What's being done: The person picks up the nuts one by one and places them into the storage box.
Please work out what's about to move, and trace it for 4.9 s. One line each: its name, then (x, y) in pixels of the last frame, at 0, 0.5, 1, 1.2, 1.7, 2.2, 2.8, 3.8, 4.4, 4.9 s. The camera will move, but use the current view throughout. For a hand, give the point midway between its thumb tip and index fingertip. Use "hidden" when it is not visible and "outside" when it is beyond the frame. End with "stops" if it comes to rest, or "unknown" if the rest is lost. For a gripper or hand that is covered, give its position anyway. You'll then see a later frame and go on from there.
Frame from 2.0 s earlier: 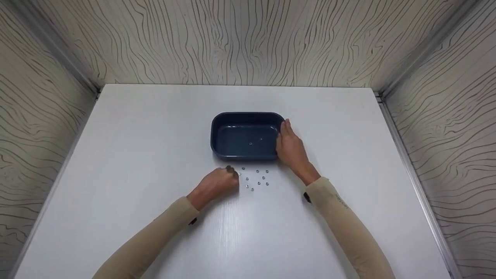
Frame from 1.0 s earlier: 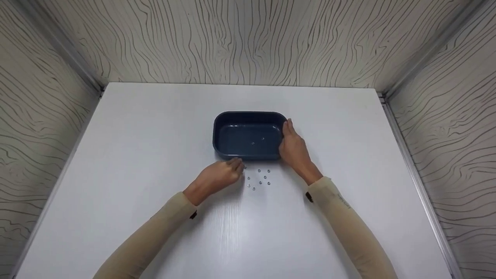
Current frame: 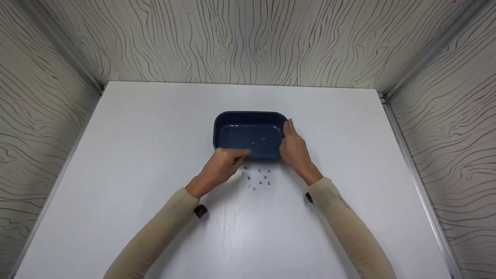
small silver nut: (249, 152) (246, 144) (247, 139) (246, 137) (241, 128) (241, 128) (239, 127) hidden (228, 138) (228, 138)
left hand: (253, 161) (252, 152) (252, 146) (251, 144) (246, 135) (247, 133) (245, 132) (250, 143) (256, 169) (253, 179)

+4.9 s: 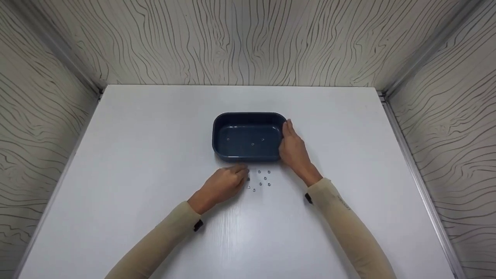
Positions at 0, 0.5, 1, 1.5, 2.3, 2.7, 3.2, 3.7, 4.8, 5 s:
left hand: (253, 180) (246, 182) (248, 182) (246, 184) (246, 186) (247, 185) (248, 183) (251, 179) (255, 163) (253, 159)

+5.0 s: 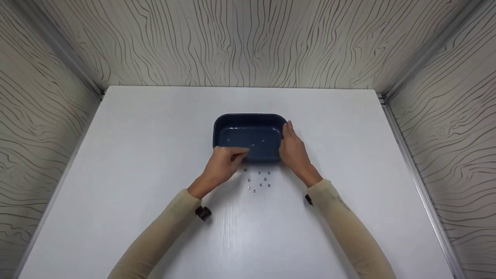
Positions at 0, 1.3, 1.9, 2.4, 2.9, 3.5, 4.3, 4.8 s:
small silver nut: (248, 151) (240, 139) (238, 136) (237, 135) (239, 136) stops
left hand: (254, 160) (245, 145) (243, 142) (242, 140) (247, 143) (255, 160) (254, 180) (253, 179)

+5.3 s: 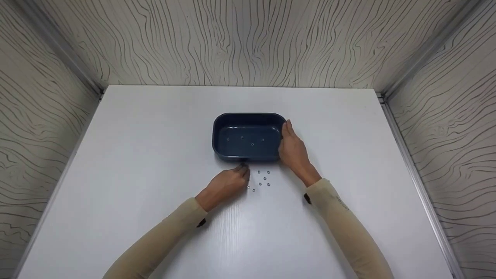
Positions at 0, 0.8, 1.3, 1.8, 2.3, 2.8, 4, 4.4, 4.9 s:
left hand: (250, 178) (245, 184) (245, 186) (245, 186) (244, 187) (247, 186) (243, 183) (246, 181) (256, 182)

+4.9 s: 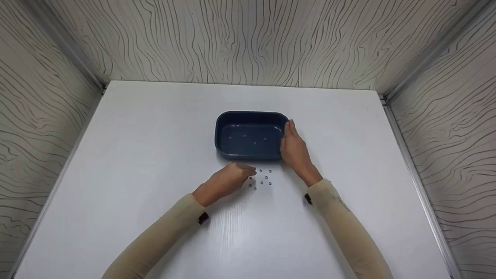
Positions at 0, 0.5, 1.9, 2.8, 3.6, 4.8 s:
small silver nut: hidden (257, 163) (249, 139) (246, 128) (245, 128) (255, 129)
left hand: (258, 181) (262, 173) (254, 145) (251, 136) (251, 135) (267, 155)

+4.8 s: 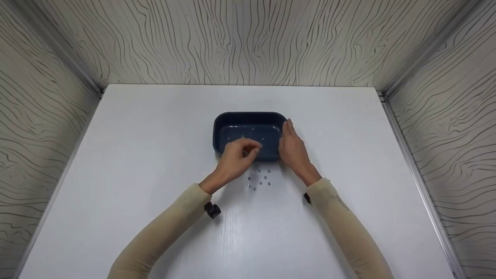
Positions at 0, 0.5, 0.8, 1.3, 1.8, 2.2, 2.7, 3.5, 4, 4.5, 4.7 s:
left hand: (266, 156) (267, 183) (263, 191) (261, 195) (260, 196) (259, 197) (258, 200) (258, 204) stops

